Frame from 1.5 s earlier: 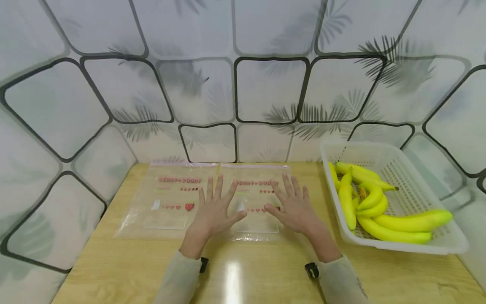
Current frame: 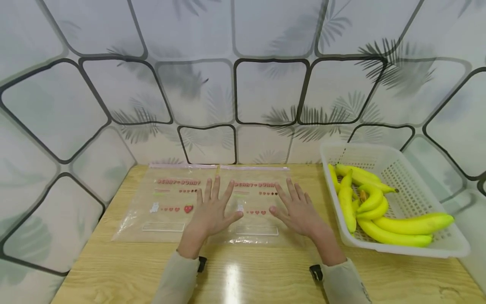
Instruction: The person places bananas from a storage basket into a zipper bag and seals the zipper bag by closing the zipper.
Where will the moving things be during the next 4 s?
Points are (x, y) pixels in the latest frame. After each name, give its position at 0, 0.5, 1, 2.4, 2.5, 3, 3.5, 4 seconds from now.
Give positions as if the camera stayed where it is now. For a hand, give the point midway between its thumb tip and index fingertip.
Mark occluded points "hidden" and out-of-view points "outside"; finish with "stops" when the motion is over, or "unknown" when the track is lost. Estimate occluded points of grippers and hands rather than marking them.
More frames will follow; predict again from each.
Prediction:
clear zipper bag with pink print: (254, 203) (254, 203) (256, 204) (259, 209) (260, 210) (261, 213) stops
left hand: (238, 197) (240, 206) (238, 224) (241, 231) (241, 232) (240, 232) (245, 234) (241, 233)
right hand: (274, 196) (276, 205) (280, 220) (283, 227) (283, 227) (285, 227) (287, 227) (289, 229)

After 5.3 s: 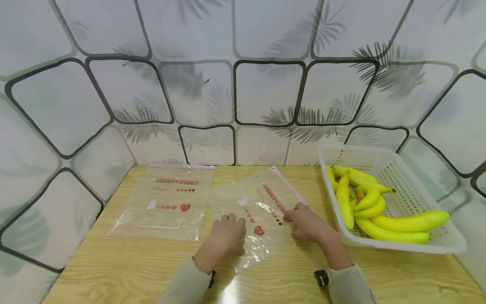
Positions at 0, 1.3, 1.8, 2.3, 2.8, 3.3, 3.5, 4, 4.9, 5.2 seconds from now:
clear zipper bag with pink print: (257, 212) (253, 205) (252, 203) (251, 202) (252, 203) stops
left hand: (242, 239) (232, 227) (233, 226) (231, 226) (266, 214) (287, 211) (291, 211) (292, 213) (283, 213) (286, 214)
right hand: (290, 228) (278, 231) (275, 229) (273, 227) (291, 197) (303, 200) (306, 200) (304, 199) (294, 197) (291, 199)

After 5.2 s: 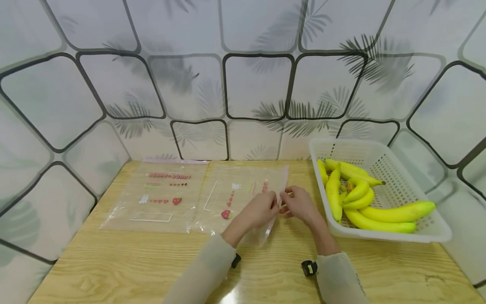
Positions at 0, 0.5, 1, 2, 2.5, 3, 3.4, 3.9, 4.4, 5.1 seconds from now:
clear zipper bag with pink print: (241, 200) (241, 200) (243, 195) (242, 187) (242, 183) (242, 181) (238, 181) (232, 188) (231, 190) (232, 194)
left hand: (275, 207) (275, 203) (273, 199) (266, 185) (263, 180) (265, 176) (258, 173) (247, 169) (242, 168) (239, 170)
right hand: (281, 193) (278, 190) (279, 191) (282, 185) (286, 184) (289, 182) (286, 184) (279, 188) (276, 189) (274, 190)

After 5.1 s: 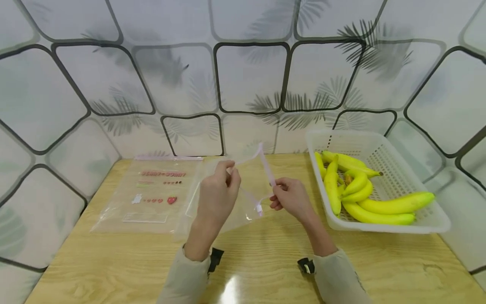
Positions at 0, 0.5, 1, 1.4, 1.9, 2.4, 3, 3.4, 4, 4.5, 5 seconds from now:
single yellow banana: (331, 185) (331, 185) (331, 185) (331, 184) (331, 182) (333, 183) (314, 164) (291, 167) (272, 182) (268, 187) (264, 188)
left hand: (234, 168) (226, 175) (226, 176) (226, 174) (228, 175) (226, 174) (226, 173) (224, 173) (223, 173) (225, 173) (226, 172)
right hand: (271, 186) (269, 187) (274, 183) (315, 173) (332, 185) (336, 179) (321, 167) (304, 171) (286, 178) (279, 177) (275, 176)

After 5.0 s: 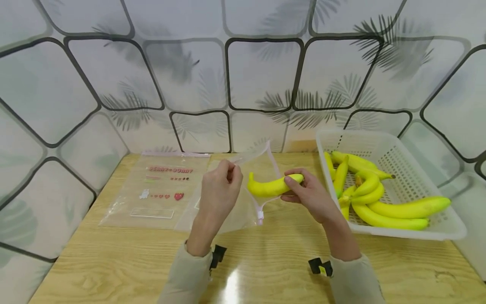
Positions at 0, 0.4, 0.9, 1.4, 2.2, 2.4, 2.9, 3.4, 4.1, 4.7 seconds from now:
single yellow banana: (273, 187) (269, 189) (242, 198) (244, 198) (244, 202) stops
bunch of two yellow bananas: (372, 187) (372, 187) (372, 187) (372, 187) (372, 187) (372, 187) (371, 183) (371, 183) (371, 169) (356, 153)
right hand: (284, 176) (282, 176) (282, 175) (284, 176) (342, 169) (353, 173) (365, 181) (365, 184) (375, 172) (373, 156)

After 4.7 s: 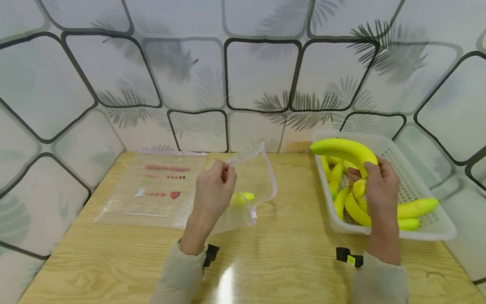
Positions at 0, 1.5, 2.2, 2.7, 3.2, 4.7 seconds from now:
single yellow banana: (238, 199) (237, 198) (238, 199) (238, 199) (239, 197) (233, 210)
bunch of two yellow bananas: (352, 152) (283, 166) (273, 171) (269, 173) (267, 172) (255, 176)
right hand: (368, 157) (296, 166) (287, 171) (283, 172) (281, 173) (276, 178)

